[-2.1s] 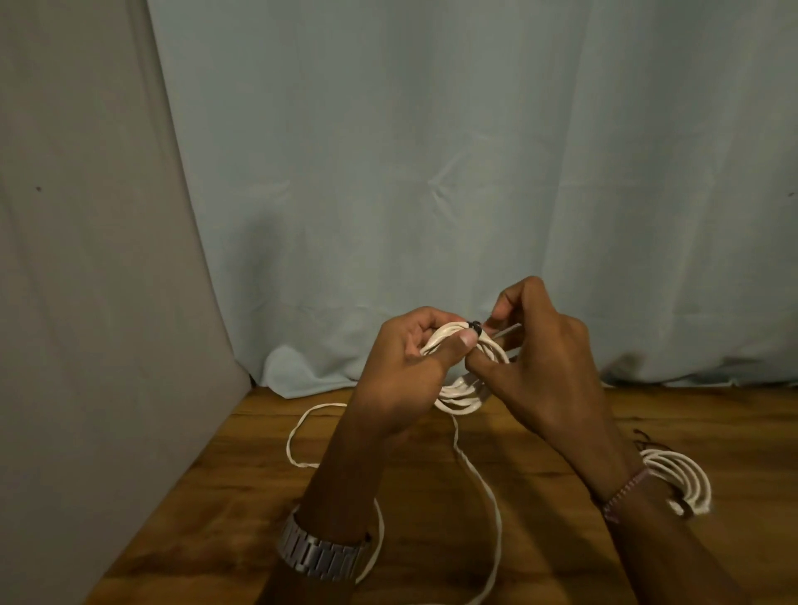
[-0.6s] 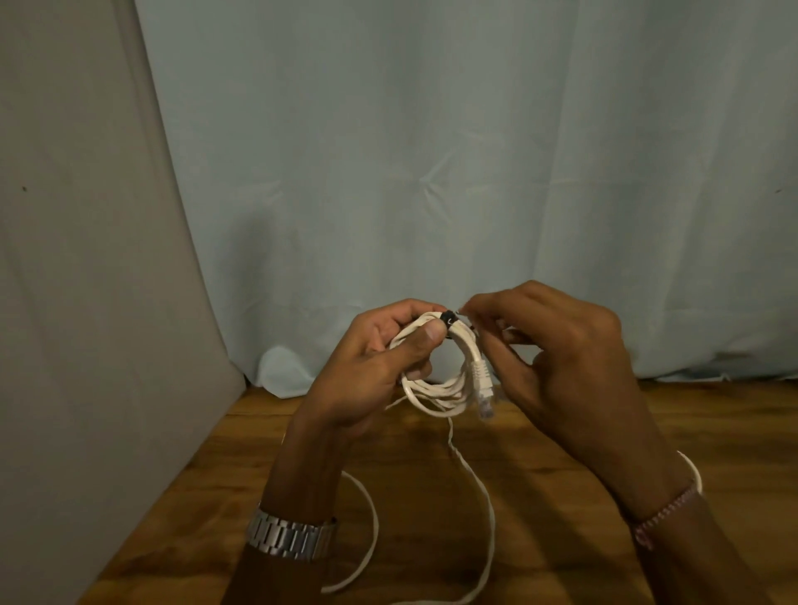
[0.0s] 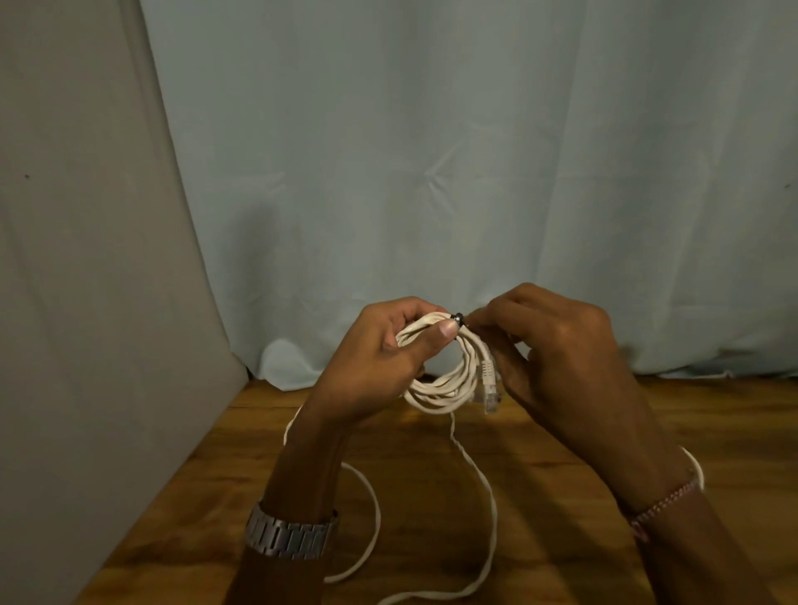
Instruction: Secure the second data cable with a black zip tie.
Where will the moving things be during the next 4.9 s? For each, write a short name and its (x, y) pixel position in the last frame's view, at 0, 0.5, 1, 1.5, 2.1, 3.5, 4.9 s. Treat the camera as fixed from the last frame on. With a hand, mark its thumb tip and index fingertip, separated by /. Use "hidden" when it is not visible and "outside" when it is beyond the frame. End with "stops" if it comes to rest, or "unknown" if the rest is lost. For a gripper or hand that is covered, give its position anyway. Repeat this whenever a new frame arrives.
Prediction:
coiled white data cable: (444, 363) (449, 368) (444, 367) (452, 371) (468, 363) (473, 351) (469, 338)
black zip tie: (458, 319) (468, 324) (461, 318) (470, 329) (486, 321) (493, 317) (483, 313)
left hand: (452, 321)/(456, 327) (461, 329)/(463, 332) (449, 325)/(460, 331) (468, 333)/(463, 338) (479, 328)/(475, 318) (484, 323)/(476, 316) (476, 322)/(472, 302)
right hand: (479, 337)/(469, 325) (485, 328)/(480, 318) (487, 326)/(476, 315) (481, 337)/(483, 308) (501, 329)/(512, 305) (509, 309)/(516, 307) (489, 303)/(487, 290)

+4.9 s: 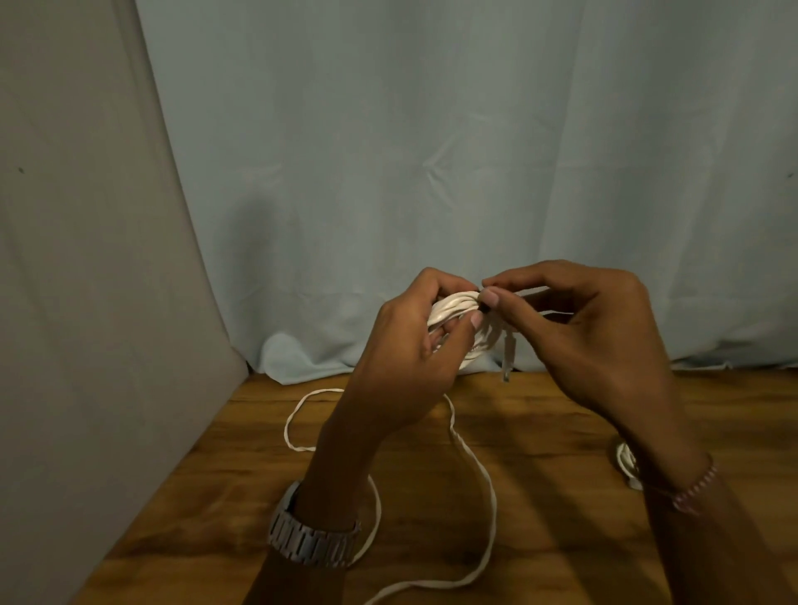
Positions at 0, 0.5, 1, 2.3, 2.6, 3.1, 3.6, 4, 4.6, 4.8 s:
coiled white data cable: (469, 329) (473, 342) (483, 352) (458, 345) (462, 350) (451, 344) (448, 340) (450, 341) (442, 342) (455, 360)
black zip tie: (483, 304) (484, 306) (495, 313) (463, 292) (461, 298) (444, 295) (448, 292) (451, 293) (400, 312) (402, 316)
left hand: (476, 313)/(472, 293) (469, 296)/(475, 301) (481, 304)/(481, 312) (445, 289)/(454, 307) (444, 288)/(447, 315) (426, 279)/(439, 310) (435, 283)/(446, 305) (431, 297)/(444, 300) (439, 323)/(408, 269) (446, 334)/(452, 306)
right hand: (488, 294)/(487, 281) (502, 280)/(504, 284) (512, 279)/(511, 289) (497, 268)/(473, 338) (491, 272)/(471, 342) (477, 337)/(448, 312) (454, 337)/(456, 322) (462, 344)/(456, 321) (487, 296)/(485, 282) (479, 298)/(476, 269)

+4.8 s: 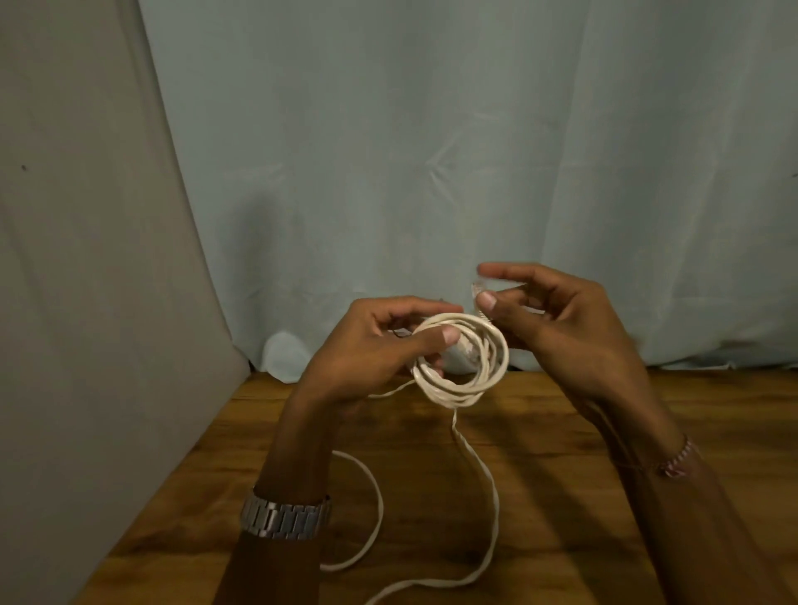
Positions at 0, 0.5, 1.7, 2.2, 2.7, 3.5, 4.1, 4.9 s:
coiled white data cable: (459, 359) (459, 349) (455, 339) (458, 344) (443, 329) (442, 322) (453, 328) (447, 336)
black zip tie: (405, 315) (410, 323) (411, 310) (405, 314) (393, 303) (398, 302) (402, 300) (401, 313)
left hand: (450, 334)/(456, 305) (455, 313)/(457, 311) (455, 295)/(444, 295) (454, 306)/(449, 297) (429, 284)/(437, 286) (428, 275)/(440, 289) (437, 292)/(448, 285) (438, 313)/(440, 292)
right hand: (483, 297)/(480, 268) (473, 307)/(469, 290) (466, 347)/(477, 292) (465, 342)/(471, 309) (455, 320)/(475, 245) (422, 362)/(445, 289) (474, 298)/(459, 265) (452, 327)/(463, 320)

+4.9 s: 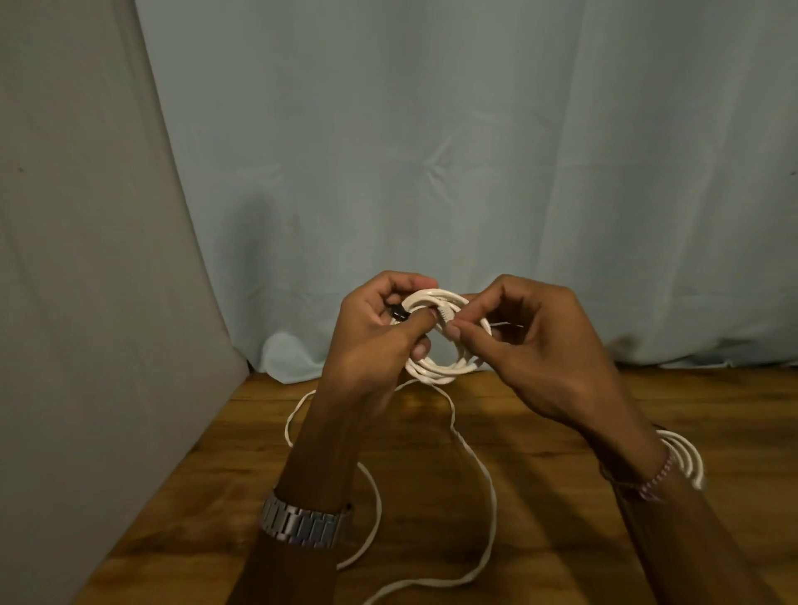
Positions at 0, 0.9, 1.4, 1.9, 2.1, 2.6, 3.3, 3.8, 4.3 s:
coiled white data cable: (443, 336) (455, 339) (453, 336) (454, 310) (460, 310) (463, 305) (462, 324) (451, 342) (464, 348)
black zip tie: (398, 313) (414, 302) (414, 300) (428, 277) (434, 276) (441, 267) (450, 284) (467, 304) (484, 316)
left hand: (434, 313)/(436, 292) (445, 311)/(428, 290) (444, 301)/(432, 294) (421, 286)/(445, 312) (424, 281)/(445, 311) (440, 279)/(467, 298) (445, 314)/(445, 301) (441, 325)/(446, 312) (457, 334)/(458, 315)
right hand: (448, 327)/(459, 319) (465, 336)/(466, 302) (454, 360)/(451, 291) (445, 339)/(448, 257) (434, 344)/(448, 266) (460, 297)/(468, 264) (488, 322)/(478, 296) (483, 304)/(470, 273) (492, 295)/(478, 295)

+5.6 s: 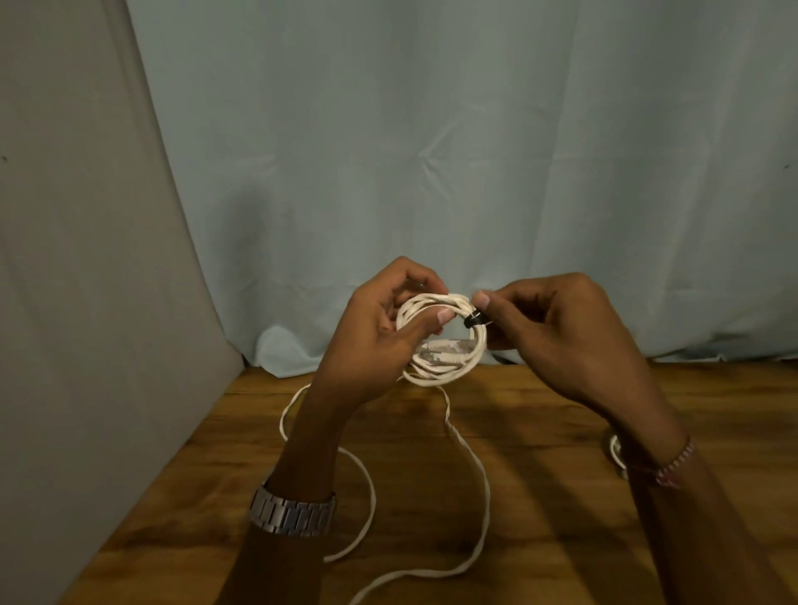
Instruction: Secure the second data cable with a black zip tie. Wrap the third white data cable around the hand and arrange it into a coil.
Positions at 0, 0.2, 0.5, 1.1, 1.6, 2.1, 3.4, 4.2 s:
coiled white data cable: (441, 339) (438, 339) (456, 349) (594, 406) (694, 528) (687, 532) outside outside
black zip tie: (474, 319) (513, 341) (560, 368) (629, 406) (674, 465) (713, 517) hidden hidden
long loose white data cable: (448, 422) (448, 422) (448, 422) (448, 422) (448, 422) (448, 422) (411, 299) (417, 317)
left hand: (449, 310)/(442, 294) (453, 310)/(445, 296) (462, 323)/(451, 302) (556, 387)/(561, 392) (678, 504)/(651, 518) (655, 487)/(626, 503) (363, 185)/(359, 209) (388, 208)/(379, 230)
right hand: (476, 295)/(471, 313) (450, 316)/(459, 330) (463, 321)/(477, 350) (610, 388)/(610, 400) (704, 492)/(737, 540) (695, 472)/(695, 477) (452, 354)/(460, 371) (421, 354)/(422, 360)

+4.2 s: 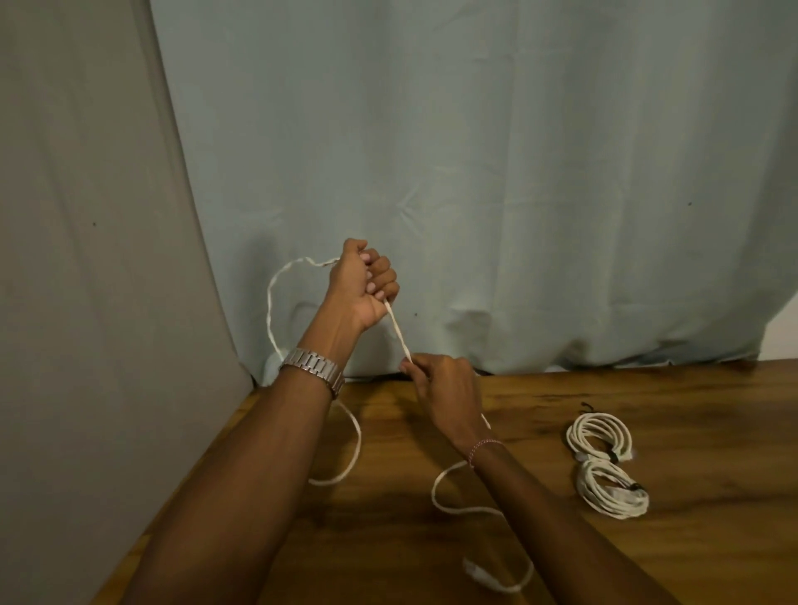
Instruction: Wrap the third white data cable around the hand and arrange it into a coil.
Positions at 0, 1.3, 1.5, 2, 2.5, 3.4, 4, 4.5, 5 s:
long loose white data cable: (397, 328) (481, 382) (374, 331) (416, 440) (373, 347) (349, 367) (327, 459) (371, 438) (342, 469)
left hand: (372, 247)/(365, 265) (374, 258)/(382, 290) (355, 259)/(372, 282) (381, 271)/(376, 291) (350, 266)/(345, 285) (344, 289)/(332, 306) (348, 283)/(342, 303) (315, 271)/(311, 286) (344, 282)/(341, 303)
right hand: (403, 359)/(404, 365) (388, 322)/(395, 330) (369, 337)/(375, 366) (389, 349)/(405, 329) (370, 363)/(383, 384) (339, 371)/(347, 402) (329, 333)/(319, 383) (363, 450)/(374, 451) (341, 347)/(342, 371)

